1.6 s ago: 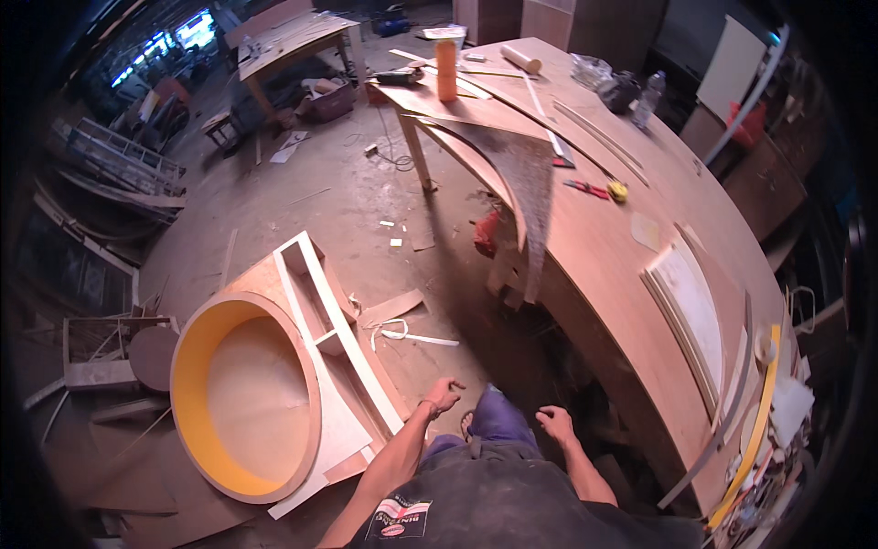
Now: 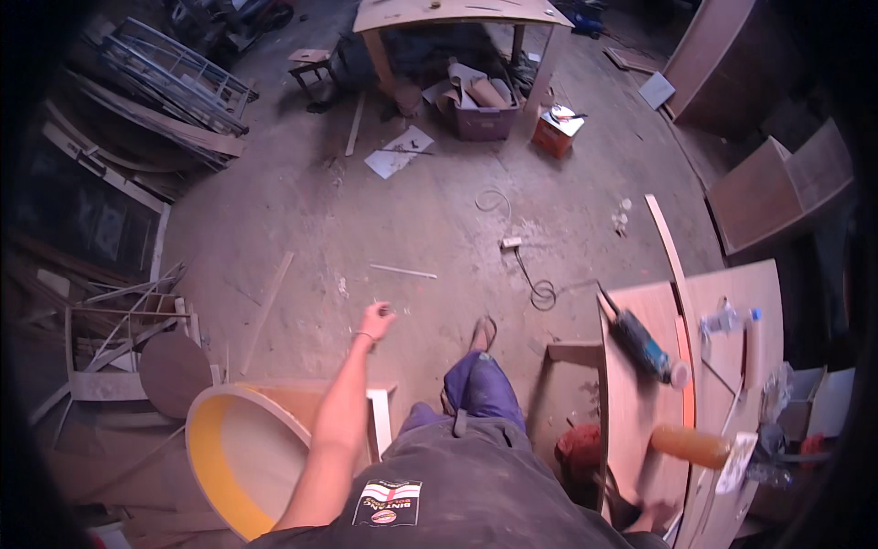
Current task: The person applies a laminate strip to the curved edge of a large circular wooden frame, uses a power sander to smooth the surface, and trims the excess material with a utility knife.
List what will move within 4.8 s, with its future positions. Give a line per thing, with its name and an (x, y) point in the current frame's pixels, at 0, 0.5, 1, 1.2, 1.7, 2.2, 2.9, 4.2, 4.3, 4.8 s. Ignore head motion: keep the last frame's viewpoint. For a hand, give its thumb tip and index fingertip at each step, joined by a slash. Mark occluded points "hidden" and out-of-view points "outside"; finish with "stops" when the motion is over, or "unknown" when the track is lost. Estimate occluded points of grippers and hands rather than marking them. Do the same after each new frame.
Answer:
black pencil: hidden hidden (564, 151) (573, 186) (640, 181) (680, 180) hidden outside outside outside
left hand: (379, 319)/(372, 306) (377, 309)/(372, 311) (396, 160)/(391, 163) (456, 131)/(451, 131) (527, 124)/(522, 124) (594, 105)/(589, 106) (614, 84)/(608, 85) (552, 32)/(548, 35) (549, 30)/(546, 34) (569, 30)/(570, 36)
right hand: (597, 408)/(608, 400) (532, 361)/(535, 366) (561, 148)/(564, 157) (568, 177)/(570, 190) (581, 188)/(578, 197) (678, 176)/(677, 181) (656, 138)/(655, 141) outside outside outside

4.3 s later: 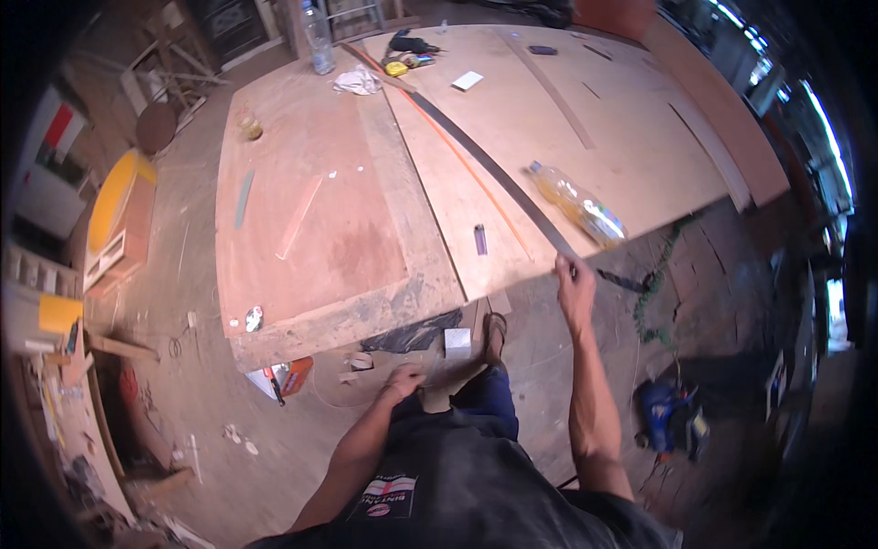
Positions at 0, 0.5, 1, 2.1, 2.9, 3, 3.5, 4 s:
small white laminated wood block: (466, 81) (466, 81) (471, 85) (216, 500) (108, 419) (106, 402) (94, 321) (76, 228)
black pencil: (572, 270) (473, 116) (461, 99) (234, 476) (120, 408) (119, 396) (101, 321) (83, 224)
left hand: (428, 380)/(426, 375) (421, 425)/(411, 426) (445, 412)/(434, 418) (226, 490)/(222, 484) (118, 423)/(119, 416) (115, 403)/(115, 398) (103, 321)/(106, 325) (87, 286)/(89, 287)
right hand: (562, 262)/(562, 263) (474, 120)/(476, 94) (463, 114)/(457, 96) (230, 488)/(229, 474) (122, 416)/(117, 407) (119, 403)/(116, 392) (97, 322)/(105, 328) (80, 231)/(87, 231)

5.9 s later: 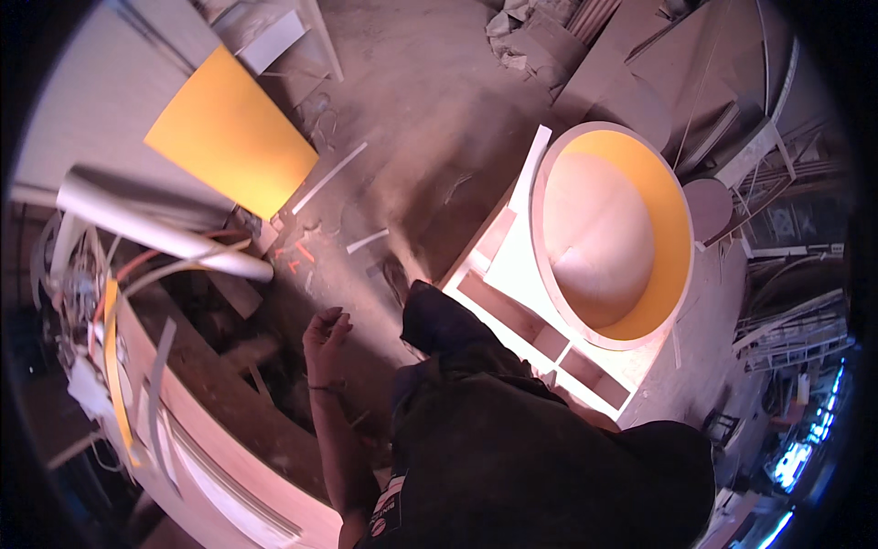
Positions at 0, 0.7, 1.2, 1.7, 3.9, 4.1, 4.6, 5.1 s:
small white laminated wood block: hidden (528, 165) (549, 150) (552, 146) (547, 143) (549, 148) stops
black pencil: hidden (526, 180) (546, 158) (547, 155) hidden (518, 234) (547, 144) (551, 142)
left hand: (347, 316)/(344, 309) (422, 83)/(419, 86) (508, 105)/(512, 102) (554, 139)/(563, 144) (552, 135)/(557, 142) (554, 141)/(559, 147) stops
right hand: (541, 393)/(545, 390) (523, 176)/(525, 185) (546, 156)/(548, 160) (544, 155)/(548, 157) unknown

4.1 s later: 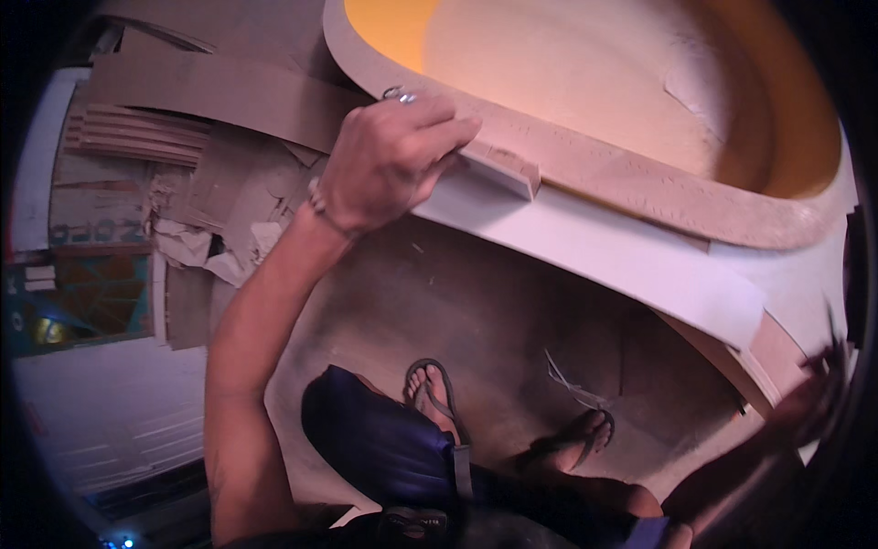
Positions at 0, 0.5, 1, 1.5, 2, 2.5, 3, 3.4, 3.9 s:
small white laminated wood block: (491, 172) (489, 145) (480, 144) (474, 143) (484, 145) (487, 148) (488, 148) (484, 140) (492, 149)
black pencil: (830, 336) (480, 186) (454, 164) (450, 162) (477, 176) (488, 180) (492, 180) (474, 170) (499, 181)
left hand: (446, 153)/(475, 126) (451, 124)/(458, 117) (446, 130)/(441, 124) (440, 128)/(437, 122) (456, 135)/(452, 122) (461, 143)/(456, 122) (462, 142)/(462, 121) (460, 143)/(459, 121) (465, 144)/(467, 123)
right hand: (819, 368)/(823, 340) (512, 205)/(491, 184) (480, 180)/(460, 156) (473, 179)/(464, 162) (499, 187)/(496, 176) (511, 187)/(506, 174) (513, 189)/(510, 176) (496, 180)/(495, 171) (522, 190)/(516, 179)

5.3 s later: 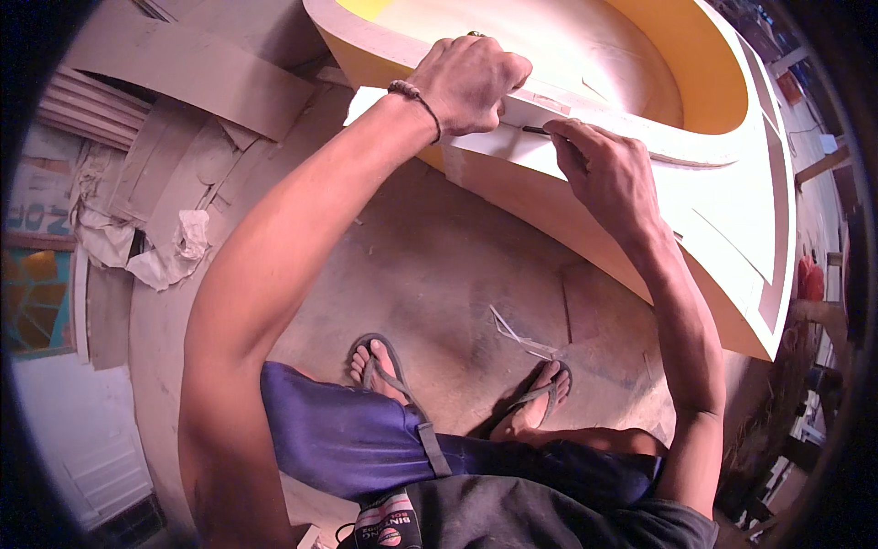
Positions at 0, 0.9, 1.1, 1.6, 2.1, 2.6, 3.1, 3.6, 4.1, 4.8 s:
small white laminated wood block: (525, 110) (568, 125) (581, 129) (602, 136) (609, 139) (640, 148) (652, 154) (662, 158) (674, 157) (719, 107)
black pencil: (539, 130) (580, 144) (593, 149) (612, 155) (617, 158) (643, 165) (654, 168) (663, 171) (681, 176) (765, 253)
left hand: (485, 94)/(497, 82) (521, 107)/(533, 99) (536, 110)/(549, 104) (556, 115)/(567, 111) (566, 118)/(578, 114) (598, 127)/(607, 124) (618, 133)/(624, 128) (631, 140)/(638, 130) (644, 148)/(648, 141) (698, 104)/(700, 87)
right hand: (556, 138)/(553, 130) (602, 153)/(594, 143) (614, 161)/(607, 149) (632, 167)/(626, 155) (639, 170)/(633, 157) (661, 174)/(655, 165) (674, 177)/(668, 169) (683, 180)/(677, 170) (695, 184)/(690, 175) (773, 276)/(776, 260)

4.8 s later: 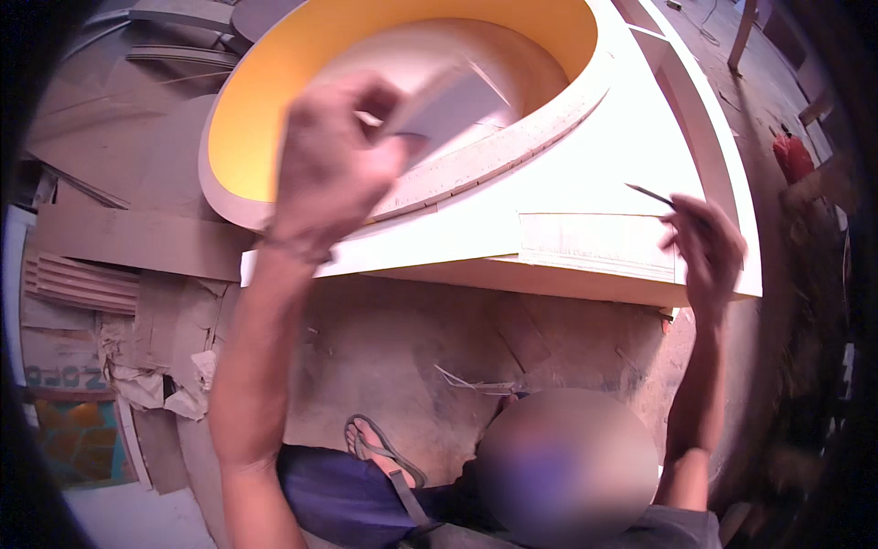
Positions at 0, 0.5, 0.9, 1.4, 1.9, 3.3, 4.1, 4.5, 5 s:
small white laminated wood block: (442, 110) (274, 336) (394, 384) (342, 343) (322, 303) (405, 221) (398, 222) (393, 222) (391, 218)
black pencil: (658, 199) (657, 319) (539, 286) hidden hidden hidden hidden hidden hidden
left hand: (407, 136)/(402, 115) (236, 347)/(228, 323) (367, 384)/(373, 364) (326, 348)/(328, 331) (296, 325)/(289, 302) (358, 240)/(352, 225) (364, 238)/(343, 228) stops
right hand: (684, 220)/(679, 198) (686, 313)/(664, 316) (503, 279)/(511, 279) (365, 378)/(352, 337) (373, 318)/(357, 285) (455, 216)/(446, 199) (463, 227)/(447, 175) (448, 218)/(439, 194) (448, 206)/(438, 190)

